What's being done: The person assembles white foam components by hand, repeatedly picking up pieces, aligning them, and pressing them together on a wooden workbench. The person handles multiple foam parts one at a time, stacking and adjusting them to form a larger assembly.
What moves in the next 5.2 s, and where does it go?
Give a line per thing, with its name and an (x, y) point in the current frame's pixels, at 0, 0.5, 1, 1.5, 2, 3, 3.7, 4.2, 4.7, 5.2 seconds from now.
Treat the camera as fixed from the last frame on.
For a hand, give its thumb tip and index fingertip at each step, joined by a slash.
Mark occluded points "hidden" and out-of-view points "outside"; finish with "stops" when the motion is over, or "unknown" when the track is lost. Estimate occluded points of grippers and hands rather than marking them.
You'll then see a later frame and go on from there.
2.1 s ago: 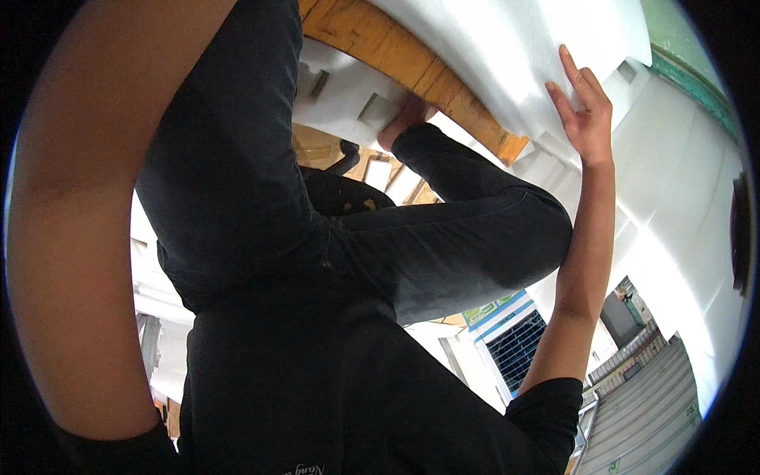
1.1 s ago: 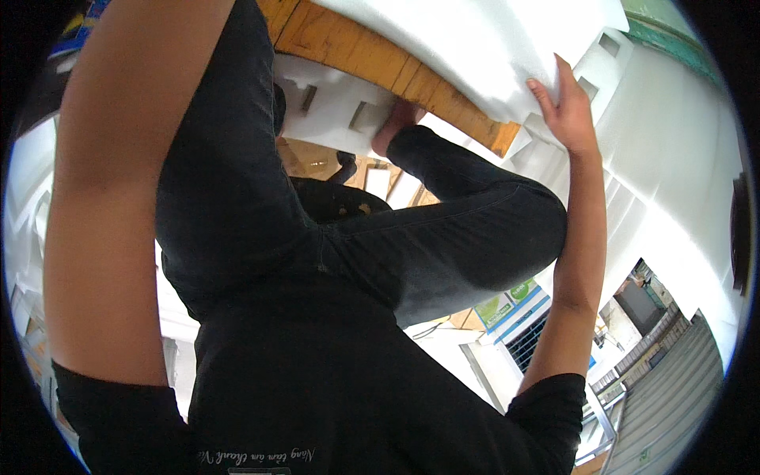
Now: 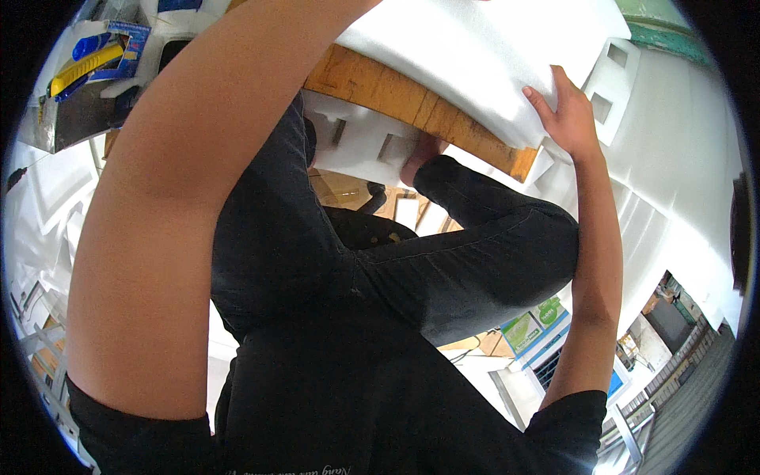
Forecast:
left hand: outside outside outside outside outside (492, 8)/outside (455, 5)/outside (464, 10)/outside (486, 7)/outside (495, 8)/outside
right hand: (528, 88)/(549, 71) (523, 86)/(549, 72) (524, 86)/(548, 72) (526, 88)/(548, 72) (528, 68)/(546, 50) (507, 15)/(529, 10) (525, 22)/(548, 23) (541, 63)/(562, 68) (545, 63)/(570, 69) (550, 64)/(580, 74)

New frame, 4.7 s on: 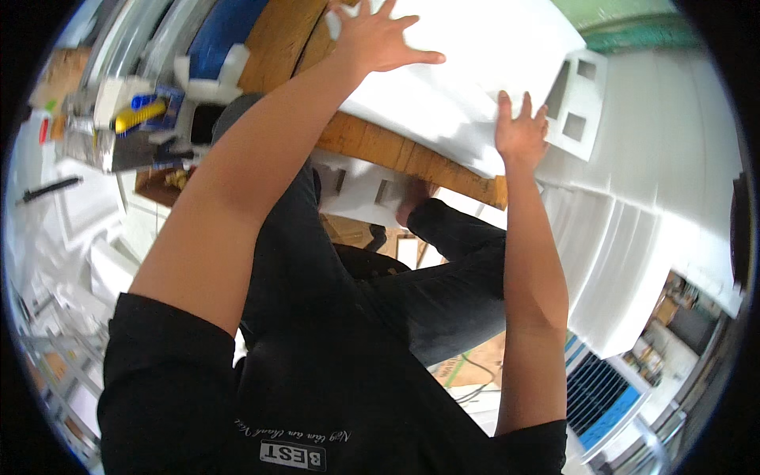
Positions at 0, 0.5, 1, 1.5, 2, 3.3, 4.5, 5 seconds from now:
white foam panel with raised edges: (475, 47) (475, 47) (475, 47) (475, 47) (485, 42) (577, 32) (517, 5) (530, 3)
left hand: (438, 60)/(408, 14) (442, 60)/(411, 15) (442, 45)/(417, 14) (439, 44)/(416, 15) (441, 49)/(417, 18) (475, 193)/(510, 92) (98, 59)/outside (116, 51)/outside
right hand: (501, 96)/(530, 95) (506, 96)/(539, 97) (511, 97)/(542, 96) (456, 59)/(477, 42) (545, 89)/(562, 94) (625, 164)/(636, 171) (619, 204)/(632, 186) (598, 180)/(611, 167)

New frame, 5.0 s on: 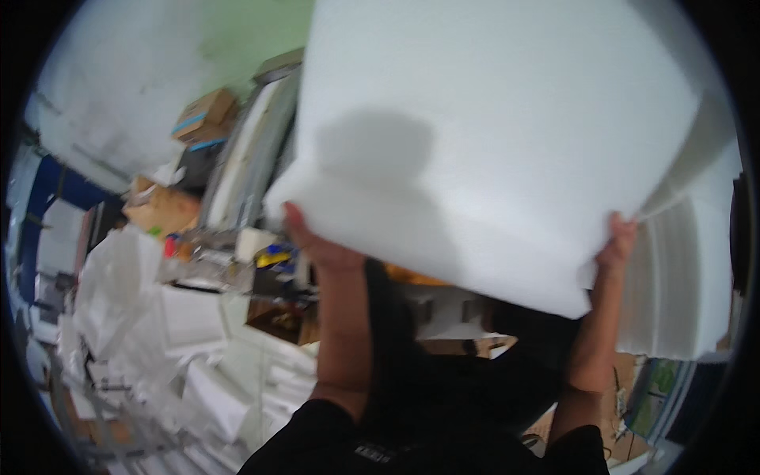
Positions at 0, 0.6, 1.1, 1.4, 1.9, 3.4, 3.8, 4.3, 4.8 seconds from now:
white foam panel with raised edges: (487, 125) (498, 158) (480, 164) (461, 178) stops
white foam strip: hidden hidden hidden hidden (557, 298) (557, 298) (559, 297) (526, 193) (472, 50)
white foam strip: hidden hidden hidden hidden (538, 293) (538, 293) (540, 289) (545, 173) (470, 135)
left hand: (265, 216)/(316, 167) (348, 218)/(358, 213) (360, 213)/(364, 208) (405, 242)/(403, 240) (462, 444)/(451, 461) (576, 309)/(567, 331) (550, 319)/(541, 342) (452, 379)/(446, 400) (489, 255)/(481, 246)
right hand: (603, 213)/(612, 194) (508, 217)/(506, 210) (445, 212)/(447, 218) (488, 255)/(486, 243) (537, 323)/(548, 315) (526, 328)/(544, 321) (528, 329)/(540, 324) (583, 240)/(590, 220) (500, 115)/(503, 81)

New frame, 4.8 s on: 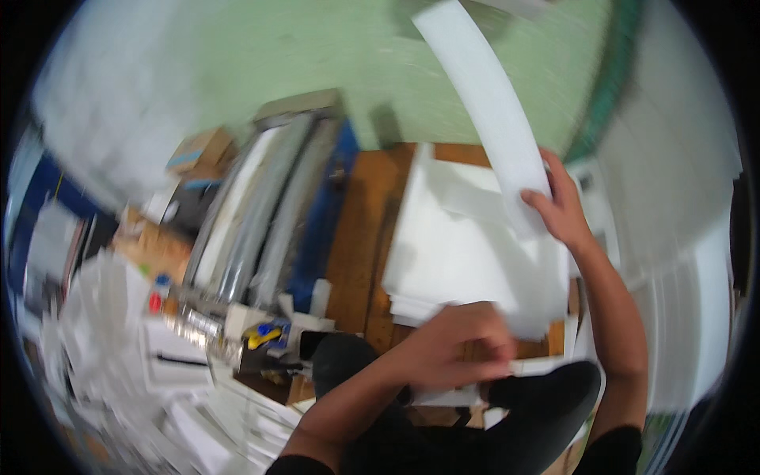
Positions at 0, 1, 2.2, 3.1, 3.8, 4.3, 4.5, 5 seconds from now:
white foam strip: (489, 113) (262, 200) (325, 184) (225, 147) (248, 130) (418, 194) (453, 207) (369, 107)
left hand: (500, 372)/(493, 361) (518, 338)/(528, 323) (531, 344)/(536, 329) (519, 336)/(529, 315) (523, 316)/(522, 294) (340, 203)/(371, 182) (323, 207)/(347, 186) (312, 217)/(319, 214)
right hand: (519, 196)/(525, 155) (290, 215)/(257, 196) (349, 198)/(314, 178) (232, 194)/(241, 169) (223, 187)/(235, 179) (424, 224)/(403, 229) (512, 252)/(494, 253) (305, 165)/(314, 154)

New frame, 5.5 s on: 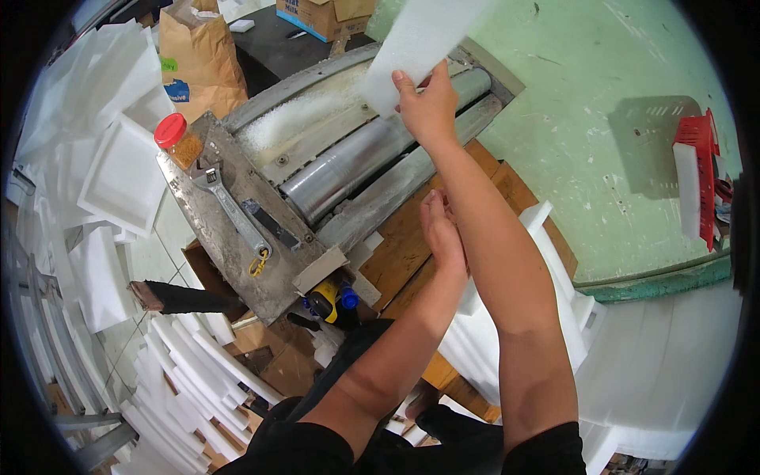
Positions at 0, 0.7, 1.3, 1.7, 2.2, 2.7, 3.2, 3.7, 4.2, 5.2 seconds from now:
white foam panel with raised edges: (558, 291) (558, 291) (522, 296) (528, 321) (519, 309) (509, 299) (517, 308) stops
white foam strip: (433, 24) (475, 63) (607, 306) (507, 341) (487, 333) (479, 335) (483, 343) (483, 357) (481, 362) (482, 353)
left hand: (431, 192)/(444, 190) (485, 213)/(490, 215) (460, 296)/(453, 274) (476, 273)/(459, 266) (477, 269)/(456, 263) (476, 263)/(457, 253) (489, 293)/(459, 265) (489, 292)/(461, 261) (489, 290)/(460, 256) (488, 285)/(458, 257)
right hand: (394, 74)/(418, 68) (423, 74)/(427, 76) (600, 327)/(593, 310) (517, 393)/(529, 371) (513, 378)/(518, 356) (517, 367)/(517, 347) (514, 368)/(513, 348) (510, 370)/(510, 350) (506, 368)/(508, 351) (503, 362)/(518, 341)

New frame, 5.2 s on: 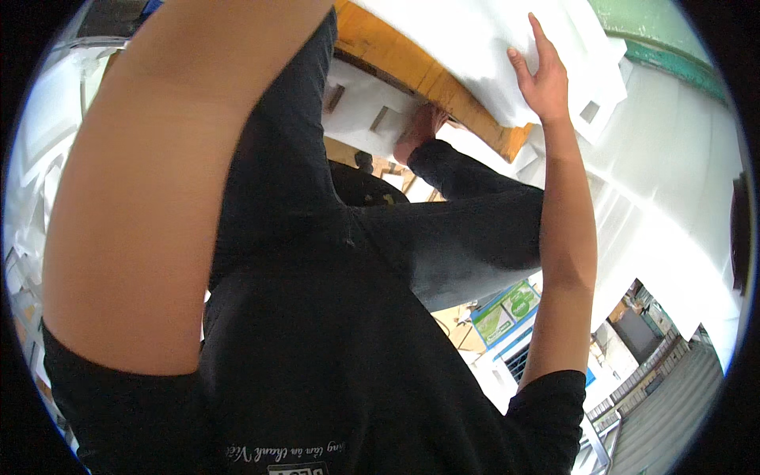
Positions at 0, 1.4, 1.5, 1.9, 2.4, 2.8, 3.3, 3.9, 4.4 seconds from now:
white foam strip: (475, 36) (471, 6) (469, 4) (471, 17) (511, 39) (482, 17) (487, 19) (470, 19) (474, 18)
left hand: outside outside outside outside (513, 63)/(550, 32) (522, 98)/(526, 78) (523, 103)/(528, 83) (522, 110)/(534, 87) outside
right hand: (512, 49)/(528, 20) (503, 51)/(524, 40) (501, 50)/(523, 39) (501, 54)/(520, 44) (596, 124)/(578, 109) (566, 104)/(549, 80) (584, 111)/(564, 84) (580, 110)/(569, 92) (538, 30)/(554, 28)

